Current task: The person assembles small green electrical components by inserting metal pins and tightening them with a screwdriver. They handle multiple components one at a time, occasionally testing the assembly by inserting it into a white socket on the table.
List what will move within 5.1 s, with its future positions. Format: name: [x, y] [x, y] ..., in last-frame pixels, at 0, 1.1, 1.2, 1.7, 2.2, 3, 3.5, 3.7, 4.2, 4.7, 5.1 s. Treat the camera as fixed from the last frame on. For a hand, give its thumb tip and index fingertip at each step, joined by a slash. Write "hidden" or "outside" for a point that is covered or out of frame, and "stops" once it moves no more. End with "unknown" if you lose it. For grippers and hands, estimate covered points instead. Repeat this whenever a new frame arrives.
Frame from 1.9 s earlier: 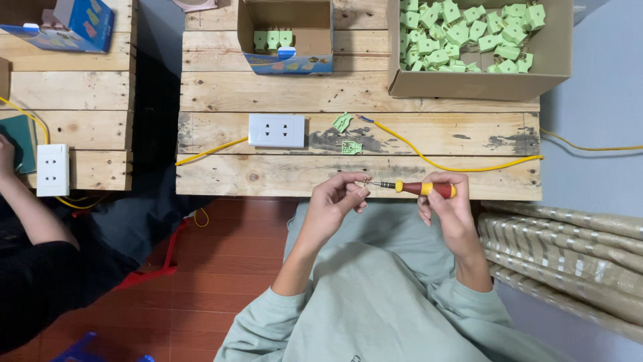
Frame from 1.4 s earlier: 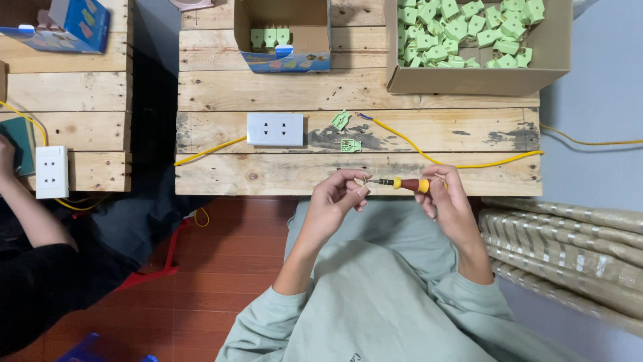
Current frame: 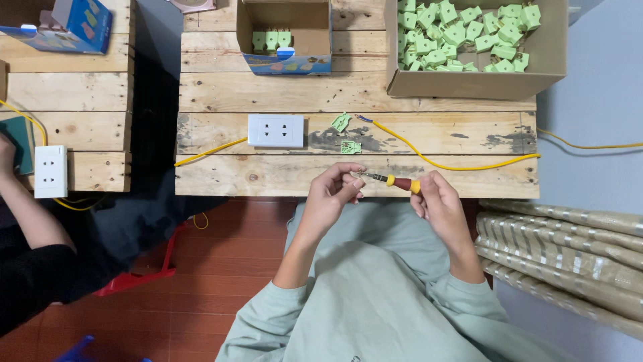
red and yellow screwdriver: [403, 183] [404, 164] [405, 164] [396, 168] [406, 172] [405, 163] [395, 156] [395, 158] [398, 160] [402, 163] [405, 165]
green plug cover half: [341, 122] [341, 122] [341, 122] [341, 122] [341, 122] [341, 122] [341, 122] [344, 117] [356, 139] [353, 145] [349, 146]
small metal pin: [358, 174] [360, 155] [359, 156] [354, 155] [341, 149] [340, 147] [344, 150] [344, 150] hidden hidden hidden
left hand: [360, 183]/[362, 169] [362, 164]/[365, 151] [363, 164]/[365, 150] [357, 167]/[354, 148] [332, 156]/[340, 149] [332, 157]/[340, 153] [344, 134]/[340, 127] [340, 129]/[337, 116] [353, 147]/[350, 132] [334, 143]/[329, 129] [326, 157]/[324, 146]
right hand: [427, 177]/[413, 188] [424, 155]/[419, 170] [424, 156]/[419, 170] [411, 163]/[408, 172] [421, 168]/[418, 175] [415, 157]/[415, 164] [395, 162]/[404, 156] [394, 166]/[400, 157] [363, 157]/[363, 134] [355, 153]/[354, 139] [349, 156]/[350, 141]

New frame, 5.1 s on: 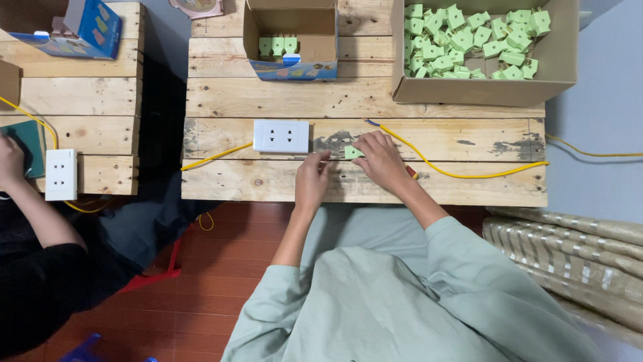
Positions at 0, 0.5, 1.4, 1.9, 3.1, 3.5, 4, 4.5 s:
green plug base half: [353, 155] [355, 156] [355, 157] [354, 163] [388, 154] [385, 151] [380, 157] [375, 159]
green plug cover half: [353, 152] [355, 153] [356, 156] [355, 161] [390, 150] [387, 146] [383, 152] [378, 155]
left hand: [329, 163]/[328, 151] [349, 163]/[352, 137] [350, 163]/[348, 151] [346, 168]/[349, 160] [329, 109]/[328, 107] [380, 148]/[375, 147] [378, 160]/[374, 155] [378, 160]/[364, 145]
right hand: [353, 161]/[353, 147] [356, 163]/[357, 149] [355, 164]/[356, 150] [363, 163]/[361, 151] [395, 160]/[398, 151] [391, 157]/[395, 147] [384, 165]/[388, 155] [383, 168]/[386, 158]

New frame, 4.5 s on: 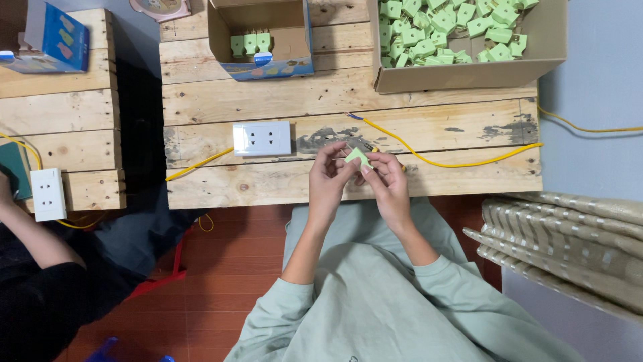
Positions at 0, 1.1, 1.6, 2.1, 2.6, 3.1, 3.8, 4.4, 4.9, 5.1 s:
red and yellow screwdriver: [374, 151] [374, 151] [374, 151] [374, 151] [374, 151] [374, 151] [364, 169] [355, 184] [364, 189] [364, 189]
green plug base half: [357, 159] [350, 162] [333, 158] [305, 169] [302, 168] [313, 168] [319, 177] [320, 177] [328, 181] [326, 178]
green plug cover half: [357, 157] [349, 160] [334, 157] [305, 168] [302, 167] [313, 167] [320, 175] [321, 176] [331, 181] [329, 178]
left hand: [359, 161]/[345, 145] [359, 172]/[344, 162] [332, 164]/[329, 164] [298, 167]/[307, 165] [292, 167]/[303, 163] [301, 166]/[312, 158] [309, 173]/[322, 169] [310, 174]/[318, 172] [323, 177]/[323, 174] [321, 176]/[319, 173]
right hand: [366, 168]/[368, 156] [350, 178]/[357, 170] [334, 175]/[336, 165] [321, 99]/[326, 95] [317, 101]/[322, 100] [308, 166]/[306, 165] [346, 168]/[339, 159] [360, 191]/[353, 178] [371, 195]/[362, 186] [371, 197]/[362, 178]

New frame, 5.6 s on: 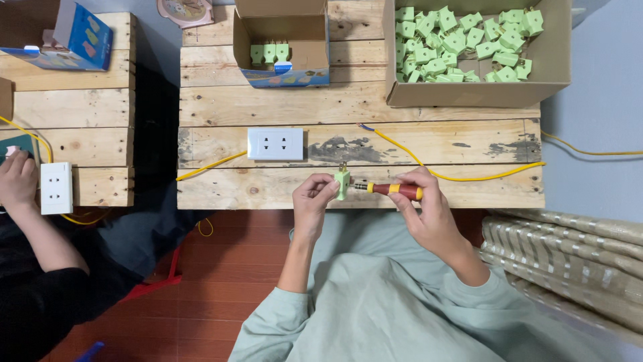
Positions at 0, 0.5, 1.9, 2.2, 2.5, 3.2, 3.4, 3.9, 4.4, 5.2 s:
red and yellow screwdriver: [387, 188] [382, 199] [388, 199] [387, 198] [386, 198] [383, 208] [384, 203] [385, 201] [389, 201] [385, 207]
green plug cover half: [344, 184] [342, 186] [348, 189] [345, 187] [344, 186] [351, 187] [355, 190] [349, 186] stops
left hand: [337, 183]/[333, 179] [334, 179]/[339, 178] [338, 185]/[338, 184] [335, 184]/[335, 183] [334, 186]/[333, 184] [345, 189]/[339, 184] [351, 195]/[344, 188] [344, 191]/[337, 186] [341, 191]/[335, 185] [333, 189]/[345, 182]
right hand: [396, 194]/[403, 175] [379, 216]/[392, 184] [394, 204]/[396, 186] [390, 207]/[394, 183] [387, 208]/[392, 190] [378, 219]/[387, 205] [389, 198]/[382, 204] [388, 205]/[382, 191] [406, 201]/[400, 189] [385, 216]/[398, 205]

